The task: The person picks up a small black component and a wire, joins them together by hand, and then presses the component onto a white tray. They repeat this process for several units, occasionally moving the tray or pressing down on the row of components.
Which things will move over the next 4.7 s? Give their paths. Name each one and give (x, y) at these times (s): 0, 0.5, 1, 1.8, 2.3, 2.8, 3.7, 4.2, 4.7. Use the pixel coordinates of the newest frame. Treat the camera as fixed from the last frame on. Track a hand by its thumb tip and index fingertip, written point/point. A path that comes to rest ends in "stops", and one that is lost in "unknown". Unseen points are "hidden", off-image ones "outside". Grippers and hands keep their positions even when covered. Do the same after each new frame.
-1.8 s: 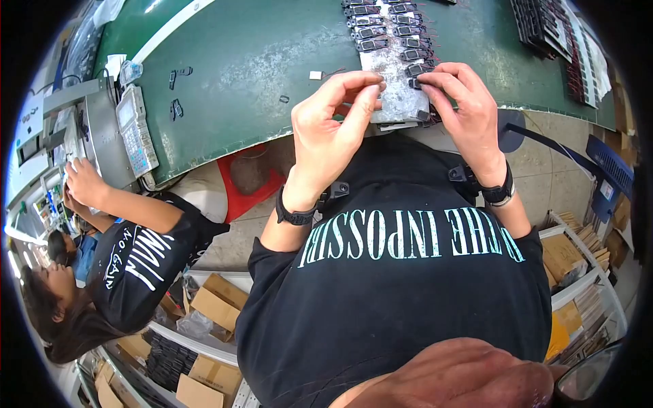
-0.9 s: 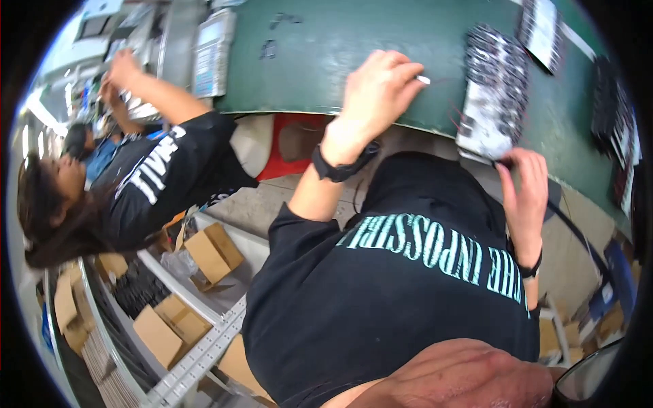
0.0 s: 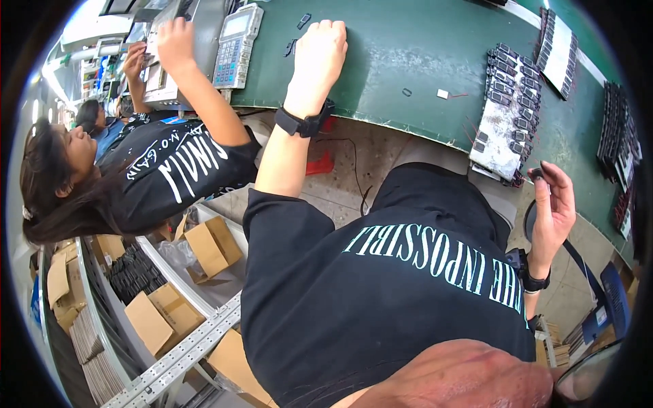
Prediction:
small black speaker with wires: (536, 174) (522, 146) (541, 151) (529, 137) (520, 133) (510, 130) (521, 133) (534, 128) (519, 133)
black plastic housing: (374, 55) (449, 125) (457, 146) (475, 99) (517, 130) (507, 129) (509, 127) (507, 119) (491, 134)
left hand: (341, 44)/(343, 30) (447, 63)/(446, 55) (447, 138)/(451, 125) (472, 107)/(475, 91) (502, 135)/(506, 125) (498, 130)/(501, 123) (498, 116)/(504, 102) (378, 67)/(379, 54) (482, 138)/(499, 123)
right hand: (540, 181)/(543, 165) (530, 159)/(529, 144) (544, 157)/(542, 141) (533, 143)/(528, 130) (525, 141)/(525, 128) (514, 138)/(516, 123) (531, 135)/(525, 123) (544, 136)/(535, 122) (530, 140)/(519, 124)

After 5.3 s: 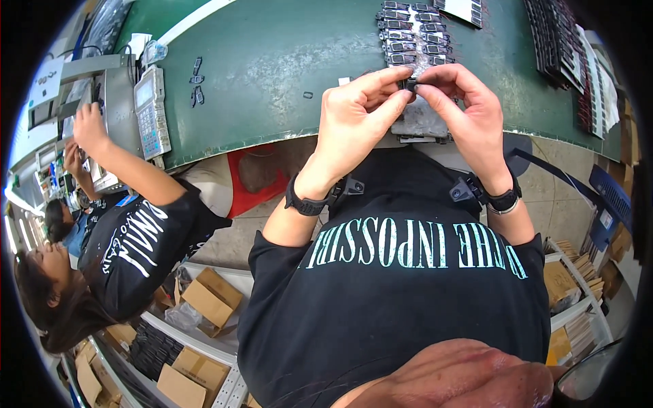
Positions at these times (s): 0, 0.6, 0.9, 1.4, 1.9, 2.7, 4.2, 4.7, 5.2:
small black speaker with wires: (412, 85) (416, 88) (417, 90) (451, 109) (423, 102) hidden (442, 108) stops
black plastic housing: (406, 85) (412, 88) (413, 89) (449, 109) (426, 102) hidden (445, 108) stops
small black speaker with wires: (401, 100) (401, 100) (401, 100) (401, 100) (401, 100) (390, 93) (438, 78) (452, 73) (411, 68)
black plastic housing: hidden hidden hidden hidden hidden hidden (250, 46) (257, 34) (407, 70)
left hand: (404, 97)/(405, 70) (410, 97)/(412, 74) (410, 101)/(412, 80) (301, 66)/(319, 84) (293, 59)/(317, 79) (218, 112)/(226, 128) (244, 42)/(249, 35) (260, 48)/(256, 34) (402, 83)/(400, 57)
right hand: (427, 89)/(424, 72) (428, 91)/(423, 80) (426, 94)/(420, 79) (459, 112)/(456, 97) (436, 108)/(435, 95) (412, 98)/(398, 86) (444, 83)/(438, 69) (463, 79)/(455, 66) (425, 76)/(421, 64)

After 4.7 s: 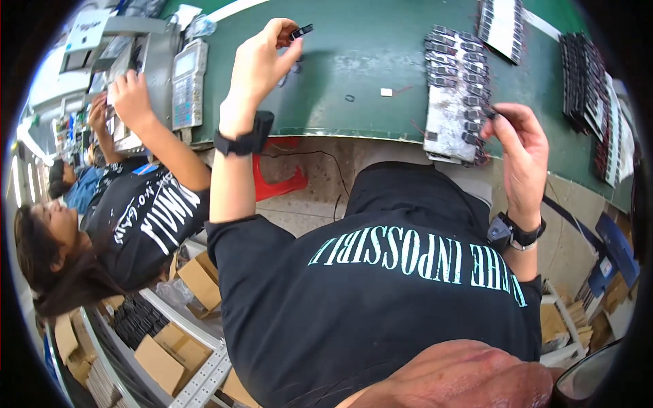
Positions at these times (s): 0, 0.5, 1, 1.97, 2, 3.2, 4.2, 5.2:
small black speaker with wires: (491, 112) (455, 101) (457, 110) (469, 154) (469, 153) hidden hidden (470, 156)
black plastic housing: (301, 32) (449, 100) (453, 110) (472, 154) (472, 154) hidden hidden (472, 157)
small black speaker with wires: (432, 136) (432, 136) (432, 136) (432, 136) (432, 136) (429, 140) (432, 131) (468, 115)
black plastic housing: hidden hidden hidden hidden hidden hidden (329, 64) (447, 107)
left hand: (302, 46)/(299, 31) (440, 111)/(443, 85) (445, 117)/(449, 98) (436, 110)/(440, 86) (435, 109)/(439, 87) (267, 74)/(266, 71) (324, 72)/(317, 67) (441, 121)/(442, 94)
right hand: (498, 117)/(492, 103) (464, 109)/(463, 97) (466, 115)/(464, 103) (476, 167)/(479, 157) (477, 165)/(479, 155) (444, 142)/(440, 130) (442, 138)/(433, 121) (476, 117)/(468, 101)

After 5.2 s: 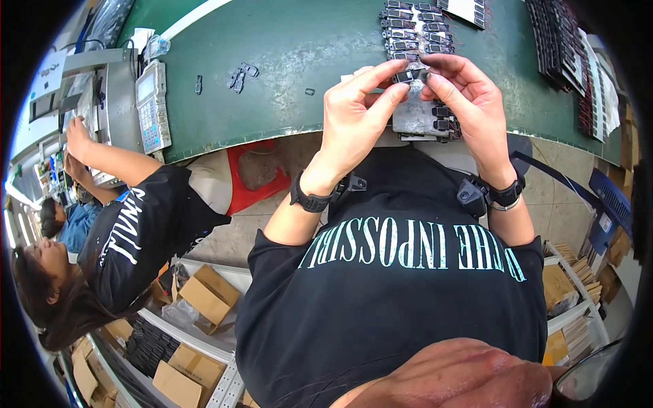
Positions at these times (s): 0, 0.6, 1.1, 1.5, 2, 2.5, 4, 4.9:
small black speaker with wires: (425, 76) (430, 71) (404, 81) (405, 85) (405, 91) (403, 89) (392, 69) (396, 65)
black plastic housing: (406, 75) (399, 72) (399, 81) (402, 85) (404, 91) (402, 89) (396, 70) (401, 66)
white-backed speaker with red wire: (346, 78) (346, 78) (346, 78) (346, 78) (346, 78) (346, 78) (343, 81) (425, 70)
left hand: (401, 90)/(398, 63) (393, 86)/(393, 61) (398, 93)/(398, 67) (402, 96)/(399, 75) (399, 94)/(400, 83) (395, 91)/(393, 84) (340, 85)/(337, 76) (257, 70)/(251, 68)
right hand: (437, 79)/(426, 65) (445, 75)/(436, 64) (418, 86)/(412, 75) (419, 86)/(413, 72) (414, 90)/(402, 69) (412, 93)/(405, 58) (418, 79)/(397, 53) (436, 76)/(425, 63)

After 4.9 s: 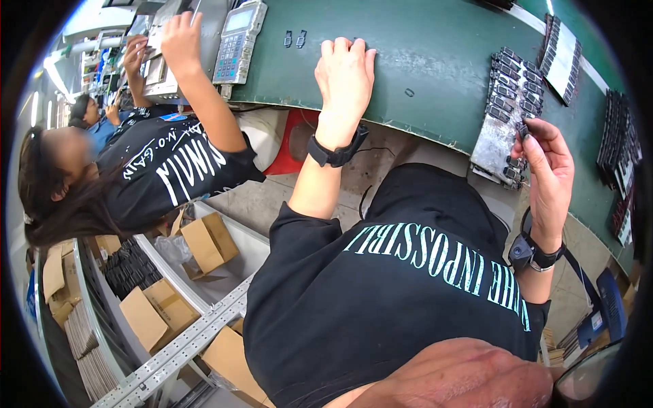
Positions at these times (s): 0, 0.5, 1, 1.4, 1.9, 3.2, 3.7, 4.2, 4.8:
white-backed speaker with red wire: (523, 131) (514, 136) (508, 149) (502, 130) (500, 135) (502, 152) (496, 141) (488, 123) (488, 123)
black plastic housing: (362, 45) (434, 69) (494, 141) (499, 127) (498, 134) (503, 153) (500, 143) (492, 125) (492, 125)
left hand: (369, 53)/(364, 48) (419, 76)/(423, 42) (484, 147)/(492, 128) (490, 137)/(496, 114) (493, 145)/(496, 123) (492, 147)/(492, 140) (484, 136)/(477, 125) (470, 103)/(462, 110) (385, 52)/(383, 63)
right hand: (529, 139)/(524, 123) (521, 139)/(516, 124) (513, 154)/(509, 139) (511, 140)/(509, 128) (508, 140)/(506, 131) (506, 157)/(508, 133) (531, 173)/(537, 148) (558, 152)/(560, 134) (571, 99)/(570, 88)

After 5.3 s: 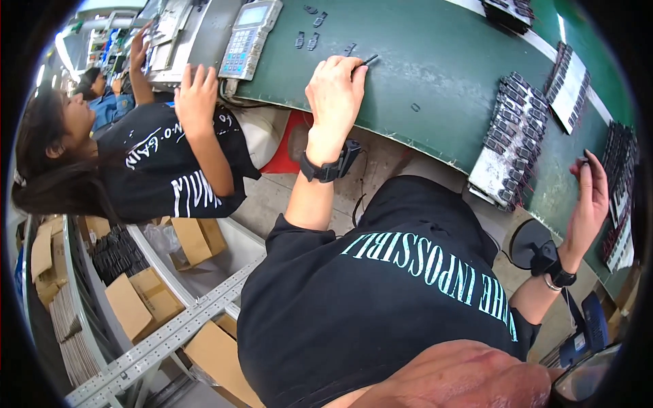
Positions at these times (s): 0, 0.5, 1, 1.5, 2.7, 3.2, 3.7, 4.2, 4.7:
small black speaker with wires: (586, 158) (512, 160) (531, 170) (502, 181) (486, 204) (472, 165) (475, 154) hidden hidden
black plastic housing: (369, 60) (506, 156) (505, 154) (498, 178) (484, 203) (474, 166) (479, 156) hidden hidden
left hand: (363, 70)/(358, 66) (489, 146)/(500, 143) (495, 163)/(499, 144) (490, 185)/(498, 167) (479, 206)/(487, 192) (471, 163)/(471, 159) (471, 149)/(462, 143) (374, 60)/(368, 59) (342, 54)/(333, 50)
right hand: (583, 167)/(582, 151) (519, 164)/(511, 152) (536, 176)/(534, 160) (509, 190)/(508, 175) (489, 209)/(494, 186) (545, 188)/(555, 160) (577, 144)/(579, 131) (566, 116)/(567, 107) (559, 120)/(563, 112)

